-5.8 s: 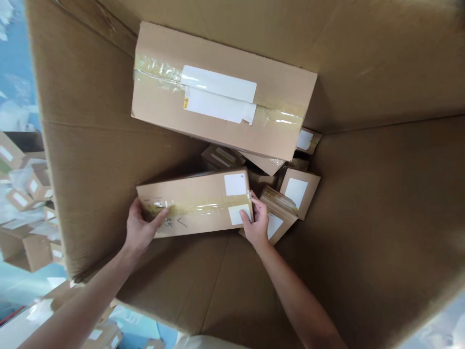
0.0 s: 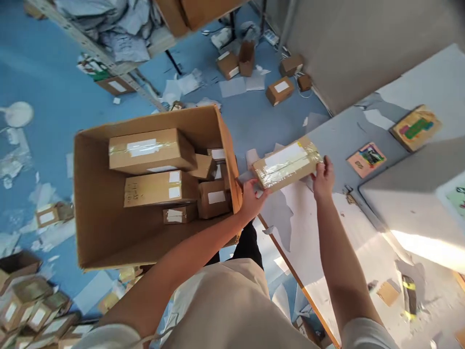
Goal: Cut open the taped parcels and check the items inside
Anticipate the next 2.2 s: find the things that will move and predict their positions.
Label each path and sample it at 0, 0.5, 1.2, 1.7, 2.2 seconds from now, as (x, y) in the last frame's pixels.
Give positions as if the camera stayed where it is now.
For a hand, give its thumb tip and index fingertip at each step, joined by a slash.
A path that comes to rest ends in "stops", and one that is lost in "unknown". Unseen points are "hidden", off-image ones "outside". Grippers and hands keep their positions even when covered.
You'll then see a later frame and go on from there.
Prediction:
large taped cardboard box with white labels: (149, 151) (149, 151) (132, 151) (39, 202) (260, 269)
left hand: (267, 190)/(258, 182) (140, 170)/(129, 167) (108, 163)/(108, 161) outside unknown

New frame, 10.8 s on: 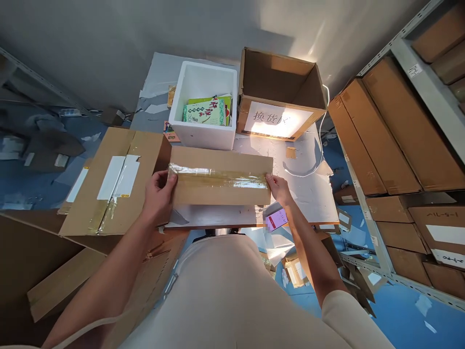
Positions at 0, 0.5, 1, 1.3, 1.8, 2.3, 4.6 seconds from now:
long taped box with handwriting: (220, 176) (217, 172) (216, 170) (216, 181) (217, 184) (216, 185) (217, 170)
right hand: (265, 175)/(264, 187) (263, 169)/(255, 177) (249, 195)/(250, 188) (255, 189)/(254, 192) (253, 180)/(251, 190) (252, 216)/(252, 197) (268, 209)/(286, 218)

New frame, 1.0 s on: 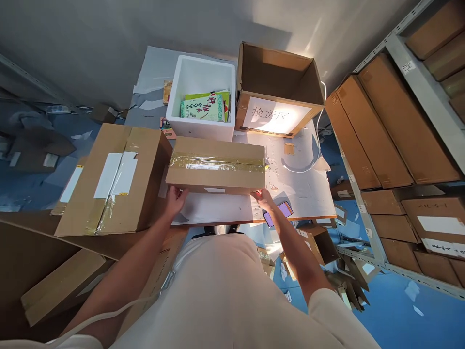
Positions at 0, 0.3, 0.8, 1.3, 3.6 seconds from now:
long taped box with handwriting: (217, 167) (217, 178) (217, 181) (216, 182) (219, 166)
left hand: (190, 189)/(185, 183) (180, 179)/(177, 177) (184, 176)/(183, 178) (191, 212)/(180, 199) (199, 179)/(188, 161)
right hand: (250, 191)/(251, 185) (256, 185)/(255, 189) (254, 176)/(252, 187) (253, 212)/(252, 194) (269, 206)/(286, 214)

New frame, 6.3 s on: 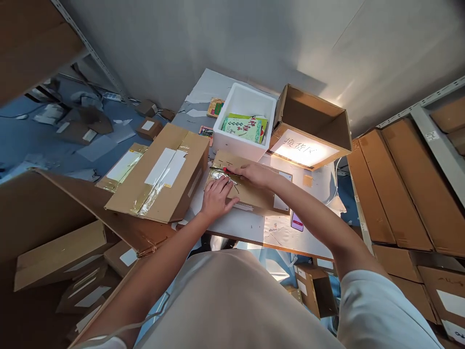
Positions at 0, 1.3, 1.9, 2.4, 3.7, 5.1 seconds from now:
red and black utility knife: hidden (293, 188) (328, 208) (302, 206) (303, 217) (262, 241)
left hand: (237, 199)/(235, 183) (239, 199)/(235, 184) (243, 197)/(238, 182) (257, 205)/(256, 170) (247, 161)/(243, 151) (255, 159)/(255, 145)

